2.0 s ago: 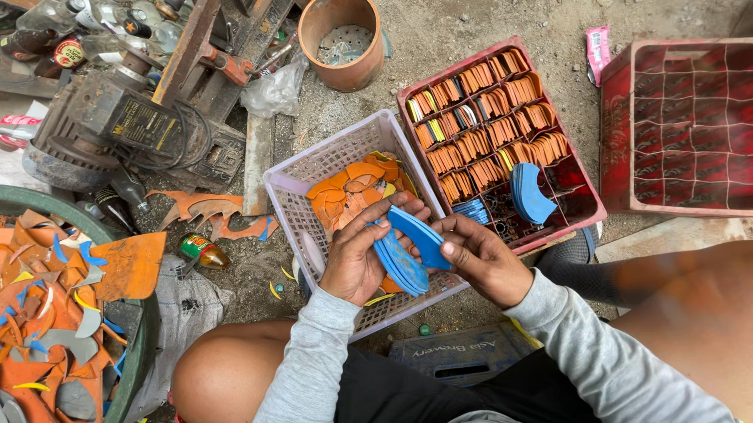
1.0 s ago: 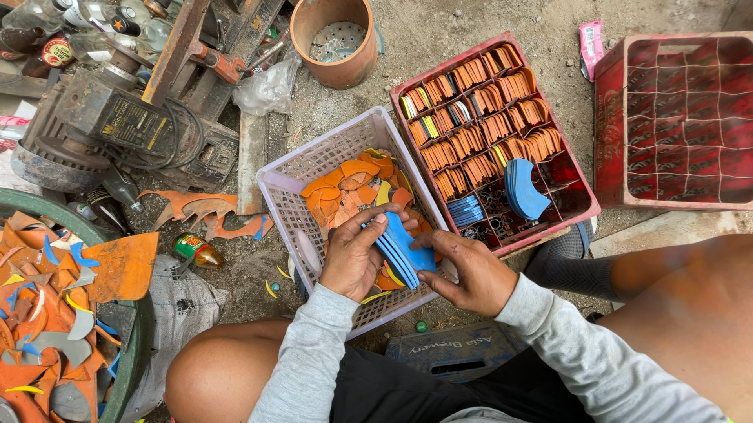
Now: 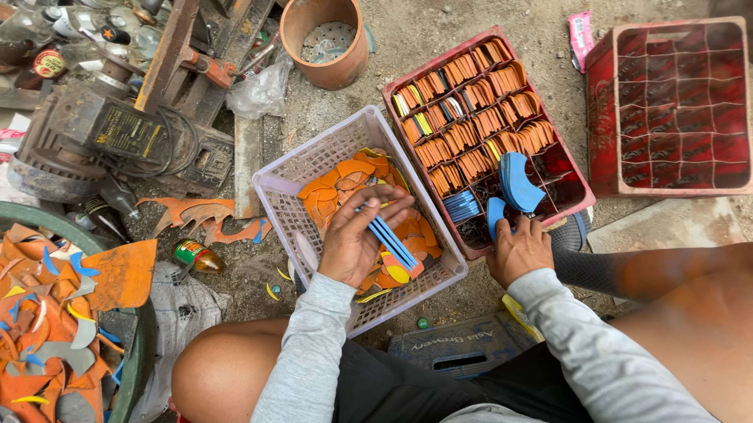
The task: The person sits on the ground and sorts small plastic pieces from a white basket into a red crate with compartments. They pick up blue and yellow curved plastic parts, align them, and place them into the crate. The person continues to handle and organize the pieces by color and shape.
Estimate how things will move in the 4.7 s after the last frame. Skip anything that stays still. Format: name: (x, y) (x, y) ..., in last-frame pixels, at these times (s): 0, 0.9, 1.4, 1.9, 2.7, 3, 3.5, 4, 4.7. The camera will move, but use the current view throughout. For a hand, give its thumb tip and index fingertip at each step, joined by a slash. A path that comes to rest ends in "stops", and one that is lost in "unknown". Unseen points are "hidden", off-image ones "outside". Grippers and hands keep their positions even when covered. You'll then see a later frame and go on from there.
bunch of blue curved plastic pieces: (392, 242) (411, 251) (407, 253) (400, 253) (409, 239) (409, 237) (314, 218) (435, 235) hidden
few blue curved plastic pieces: hidden hidden (419, 227) (429, 226) (433, 224) (440, 243) (458, 210) (462, 212) (536, 217)
left hand: (374, 199)/(388, 191) (396, 210)/(415, 189) (391, 206)/(410, 188) (378, 211)/(396, 201) (379, 213)/(387, 203) (384, 207)/(401, 193) (281, 192)/(292, 178) (418, 207)/(433, 196) (373, 191)/(376, 183)
right hand: (493, 253)/(504, 227) (423, 279)/(432, 254) (443, 251)/(439, 241) (449, 247)/(440, 222) (418, 256)/(425, 249) (416, 270)/(414, 250) (440, 238)/(436, 214) (442, 274)/(448, 232) (504, 253)/(526, 228)

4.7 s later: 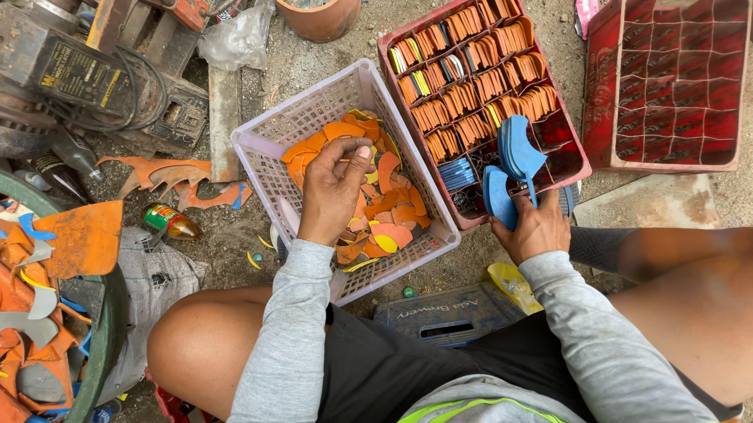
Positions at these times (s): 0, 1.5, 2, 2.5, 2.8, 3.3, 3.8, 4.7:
bunch of blue curved plastic pieces: hidden hidden hidden (412, 250) (387, 229) (390, 173) (386, 174) (396, 177)
few blue curved plastic pieces: (528, 188) (525, 164) (511, 175) (413, 212) (424, 206) (418, 213) (428, 216) (435, 197)
blue curved plastic piece: hidden (394, 204) (404, 225) hidden hidden hidden hidden hidden
left hand: (366, 153)/(368, 145) (338, 190)/(339, 158) (402, 251)/(398, 232) (416, 246)/(406, 231) (383, 206)/(390, 217) (384, 179)/(392, 170) (382, 178)/(389, 161) (396, 184)/(408, 179)
right hand: (494, 225)/(517, 199) (508, 206)/(502, 178) (514, 196)/(513, 148) (438, 239)/(414, 194) (441, 222)/(424, 206) (423, 238)/(415, 189) (424, 240)/(429, 208) (442, 211)/(449, 193)

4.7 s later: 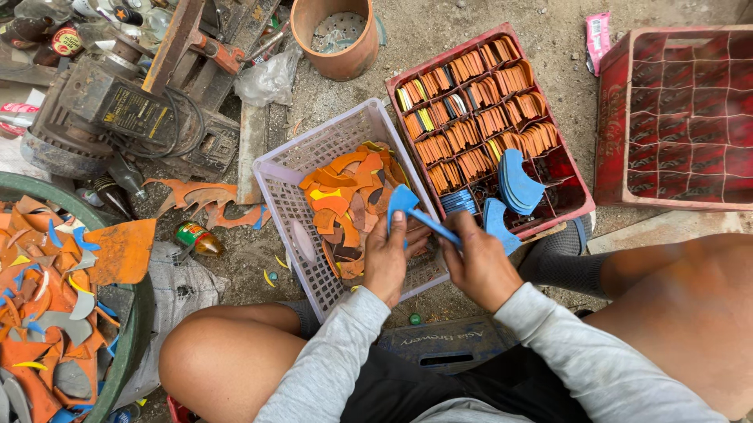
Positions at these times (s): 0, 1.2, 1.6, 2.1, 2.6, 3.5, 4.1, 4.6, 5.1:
bunch of blue curved plastic pieces: (400, 207) (392, 211) (424, 228) (423, 233) (422, 234) (426, 234) (405, 210) (413, 209) (425, 218)
left hand: (398, 213)/(412, 209) (395, 224)/(380, 194) (425, 229)/(432, 237) (426, 231)/(429, 244) (426, 231)/(429, 242) (428, 230)/(435, 239) (420, 223)/(428, 221) (416, 231)/(434, 222) (416, 225)/(432, 215)
right hand: (441, 241)/(449, 224) (435, 262)/(444, 233) (430, 267)/(438, 236) (517, 199)/(534, 175) (517, 198)/(535, 172) (531, 201)/(504, 176) (493, 206)/(518, 179) (509, 208)/(539, 183) (485, 215)/(476, 182)

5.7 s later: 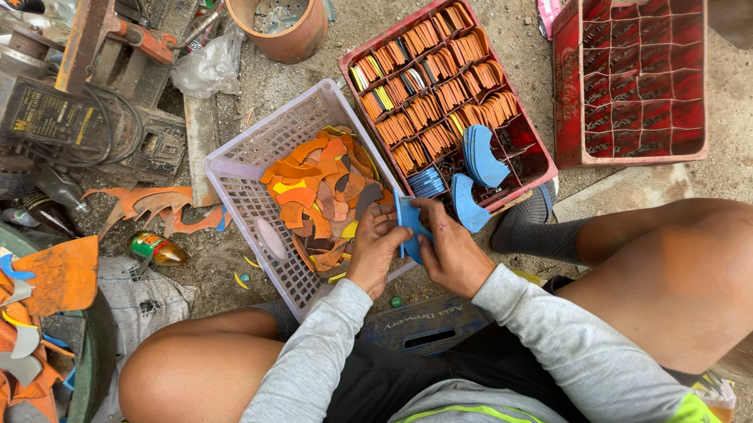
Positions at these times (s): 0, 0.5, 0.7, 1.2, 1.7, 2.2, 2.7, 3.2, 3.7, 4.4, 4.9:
bunch of blue curved plastic pieces: (409, 227) (397, 221) (397, 211) (397, 204) (381, 230) (378, 244) (384, 242) (391, 235) (385, 239) (390, 234) (381, 226)
small stack of blue curved plastic pieces: (467, 204) (467, 204) (467, 204) (467, 204) (464, 202) (439, 205) (418, 228) (413, 230) (411, 220) hidden hidden
left hand: (406, 231)/(396, 207) (392, 219)/(394, 203) (397, 219)/(402, 207) (359, 201)/(365, 185) (373, 203)/(376, 189) (392, 206)/(391, 207) (384, 206)/(393, 196) (385, 205)/(394, 194) (385, 207)/(387, 200) (382, 204)/(383, 190) (361, 202)/(371, 195)
right hand: (417, 237)/(417, 199) (406, 253)/(408, 217) (432, 221)/(427, 198) (418, 222)/(412, 194) (455, 227)/(477, 209) (440, 233)/(452, 220) (434, 228)/(424, 223) (405, 266)/(416, 226) (416, 238)/(426, 227) (400, 259)/(415, 219) (392, 257)/(399, 240)

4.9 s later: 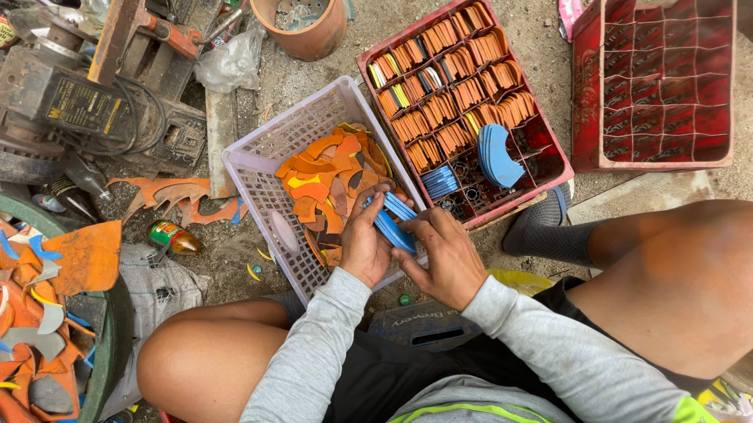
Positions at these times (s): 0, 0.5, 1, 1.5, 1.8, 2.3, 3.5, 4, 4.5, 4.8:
thin stack of blue curved plastic pieces: hidden (428, 194) (425, 207) (422, 219) (422, 215) (441, 205) (495, 148) (508, 156) stops
left hand: (374, 198)/(385, 191) (362, 194)/(377, 194) (395, 205)/(390, 193) (396, 205)/(397, 193) (396, 202)/(401, 193) (397, 204)/(403, 191) (388, 198)/(400, 180) (379, 192)/(391, 185) (363, 186)/(387, 185) (358, 187)/(378, 182)
right hand: (403, 253)/(411, 236) (450, 202)/(454, 198) (408, 241)/(421, 227) (414, 252)/(414, 205) (432, 231)/(421, 198) (457, 197)/(427, 184) (466, 175)/(484, 167) (404, 250)/(420, 224) (395, 258)/(404, 222) (415, 233)/(415, 235)

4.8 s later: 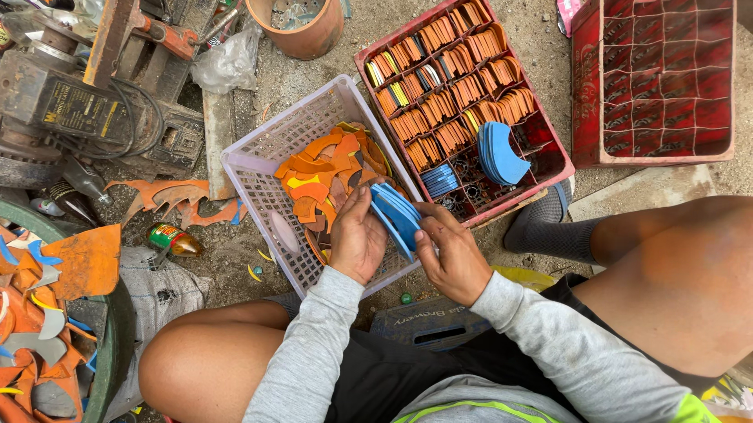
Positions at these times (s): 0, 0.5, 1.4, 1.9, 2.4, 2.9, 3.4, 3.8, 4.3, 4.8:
bunch of blue curved plastic pieces: (397, 219) (399, 220) (394, 234) (393, 231) (389, 237) (387, 239) (379, 239) (382, 235) (389, 234) (394, 238)
pair of blue curved plastic pieces: hidden hidden hidden (404, 218) (404, 215) (412, 213) (493, 149) (507, 150) stops
left hand: (358, 187)/(378, 181) (361, 192)/(378, 185) (368, 187)/(390, 191) (370, 186)/(395, 184) (376, 187)/(396, 183) (374, 187)/(394, 187) (363, 186)/(380, 184) (363, 185)/(383, 183) (372, 187)/(391, 179) (380, 192)/(392, 184)
right hand: (416, 232)/(416, 234) (413, 230)/(417, 230) (403, 257)/(403, 210) (410, 254)/(409, 215) (414, 251)/(410, 215) (427, 227)/(417, 210) (487, 182)/(499, 153) (497, 176)/(516, 147) (422, 236)/(419, 226) (400, 267)/(404, 242)

